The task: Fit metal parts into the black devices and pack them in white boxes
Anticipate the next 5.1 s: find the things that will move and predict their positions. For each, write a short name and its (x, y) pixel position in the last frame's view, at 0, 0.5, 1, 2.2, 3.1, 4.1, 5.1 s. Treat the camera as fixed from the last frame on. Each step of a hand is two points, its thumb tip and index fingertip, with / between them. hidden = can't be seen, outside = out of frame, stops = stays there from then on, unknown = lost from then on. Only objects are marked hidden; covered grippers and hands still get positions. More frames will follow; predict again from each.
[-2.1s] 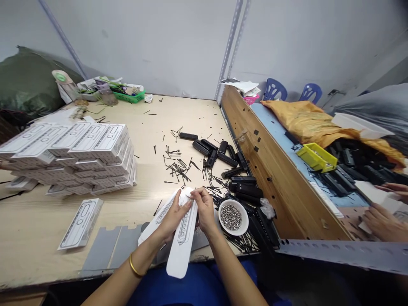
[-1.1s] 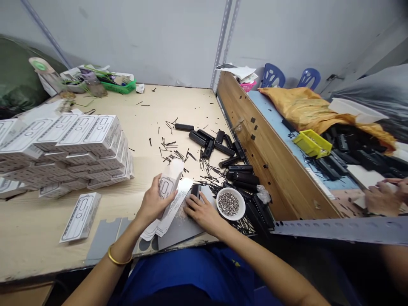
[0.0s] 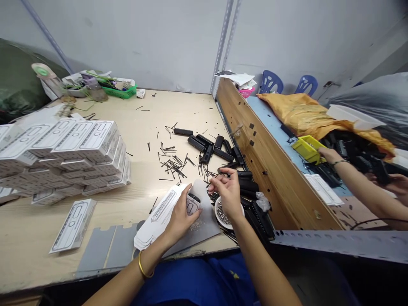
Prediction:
white printed box: (191, 207) (190, 209) (186, 212) (80, 221) (79, 225) stops
black oblong device: (207, 154) (207, 154) (207, 154) (207, 154) (199, 159) (189, 193) (194, 220)
left hand: (199, 208)/(190, 185) (199, 214)/(190, 192) (197, 208)/(188, 193) (107, 201)/(97, 193) (193, 167)/(200, 174) (185, 189)/(189, 185) (197, 208)/(194, 197)
right hand: (212, 179)/(216, 172) (195, 197)/(192, 197) (192, 203)/(187, 197) (225, 199)/(223, 197) (230, 205)/(229, 204) (209, 201)/(207, 203) (199, 192)/(198, 194)

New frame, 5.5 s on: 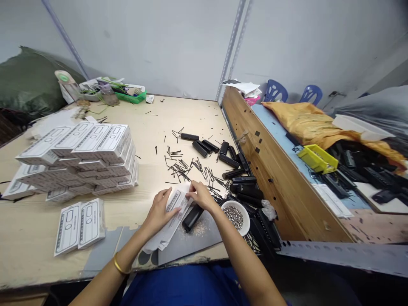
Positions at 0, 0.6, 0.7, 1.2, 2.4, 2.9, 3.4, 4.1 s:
black oblong device: (193, 217) hidden hidden hidden (214, 186) (188, 201) (199, 200) hidden
white printed box: (172, 212) (186, 232) (188, 230) (187, 236) (176, 215) (186, 211) (199, 207) (197, 213)
left hand: (180, 209)/(176, 192) (195, 201)/(188, 190) (194, 200)/(185, 189) (196, 209)/(181, 189) (187, 211)/(185, 189) (197, 207)/(187, 187) (207, 209)/(196, 185) (205, 214)/(195, 190)
right hand: (188, 194)/(191, 193) (195, 190)/(192, 196) (196, 191)/(196, 190) (195, 191)/(196, 196) (218, 186)/(224, 173) (207, 191)/(207, 191) (212, 193)/(211, 191) (202, 206)/(196, 203)

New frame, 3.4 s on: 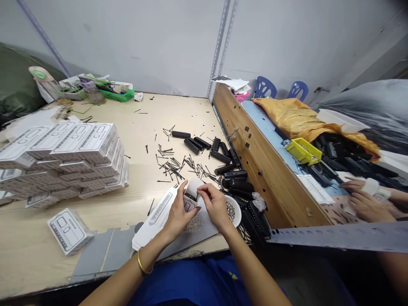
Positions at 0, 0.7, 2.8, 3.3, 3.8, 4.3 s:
white printed box: hidden hidden (87, 176) (93, 179) (100, 181) (100, 181)
white printed box: hidden hidden (131, 170) (131, 170) (145, 175) (158, 181)
white printed box: hidden hidden (153, 188) (153, 188) (153, 188) (164, 186)
left hand: (198, 206)/(187, 183) (197, 211)/(186, 188) (99, 172)/(91, 170) unknown
right hand: (202, 190)/(201, 188) (192, 203)/(187, 201) (214, 198)/(214, 195) (216, 200)/(216, 196) stops

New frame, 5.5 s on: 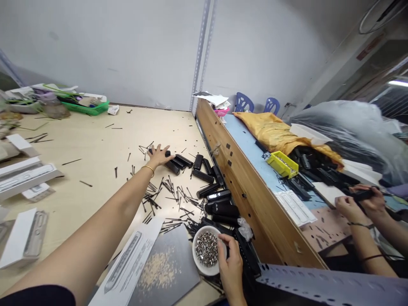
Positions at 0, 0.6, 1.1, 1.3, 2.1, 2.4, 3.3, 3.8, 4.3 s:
white printed box: (126, 262) (126, 262) (126, 262) (126, 262) (126, 262) (119, 298) outside outside outside
white printed box: hidden hidden hidden hidden (115, 305) outside outside hidden hidden
black oblong device: hidden hidden (161, 230) (161, 230) (161, 230) (161, 230) (161, 230) (168, 228) (154, 239)
black oblong device: (161, 153) (172, 169) (136, 212) stops
black oblong device: (171, 167) (174, 192) hidden hidden hidden hidden hidden hidden hidden
black oblong device: hidden hidden (160, 182) (160, 182) (154, 202) stops
black oblong device: (198, 162) (198, 162) (198, 162) (198, 162) (177, 182) stops
black oblong device: (207, 167) (207, 167) (207, 167) (203, 162) (203, 177) stops
black oblong device: (207, 190) (208, 200) (196, 214) stops
left hand: (175, 157)/(168, 147) (191, 187)/(191, 173) (145, 146)/(140, 142) (159, 151)/(159, 147) (152, 185)/(153, 179) (134, 263)/(133, 249) (86, 289)/(81, 286) (163, 240)/(167, 226) (149, 235)/(152, 228)
right hand: (220, 241)/(219, 236) (209, 209)/(213, 181) (200, 179)/(204, 171) (201, 160)/(207, 154) (177, 190)/(179, 178) (199, 243)/(198, 243) (204, 252)/(202, 252) (204, 251)/(204, 248) (185, 255)/(187, 253)

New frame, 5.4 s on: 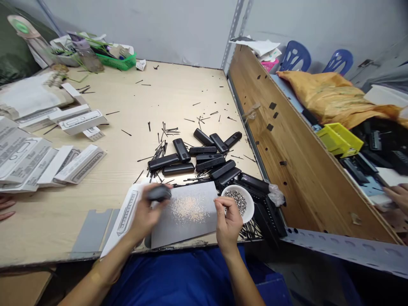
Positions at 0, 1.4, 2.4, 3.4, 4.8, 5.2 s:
white printed box: (124, 217) (157, 227) (174, 237) (158, 192) (175, 195) (179, 190)
black oblong device: (158, 194) hidden hidden (167, 183) hidden hidden
left hand: (162, 199)/(155, 187) (171, 197)/(178, 185) unknown
right hand: (216, 206)/(213, 205) (184, 180)/(190, 178) (194, 191)/(193, 191) (190, 171)/(186, 172) (185, 182)/(182, 179) (183, 190)/(180, 178)

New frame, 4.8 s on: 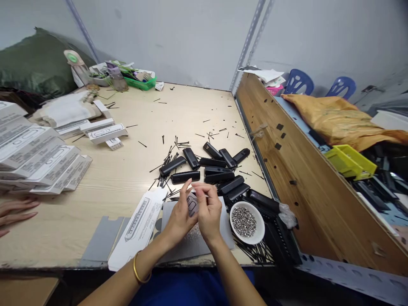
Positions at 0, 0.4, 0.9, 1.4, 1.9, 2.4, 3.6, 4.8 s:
white printed box: (192, 204) (196, 201) (192, 201) (113, 206) (105, 209) stops
black oblong device: (185, 177) (185, 177) (185, 177) (185, 177) (193, 172) (198, 178) (195, 195) (201, 204)
left hand: (202, 209)/(189, 180) (203, 207)/(195, 180) (198, 205)/(193, 182) (134, 191)/(119, 181) (191, 178)/(191, 170) (199, 184)/(197, 172) (199, 198)/(195, 188) (147, 215)/(141, 210)
right hand: (200, 193)/(195, 190) (197, 200)/(194, 189) (195, 200)/(192, 192) (247, 217)/(245, 213) (239, 219)/(235, 220) (246, 215)/(244, 212) (217, 211)/(215, 211) (156, 204)/(162, 194)

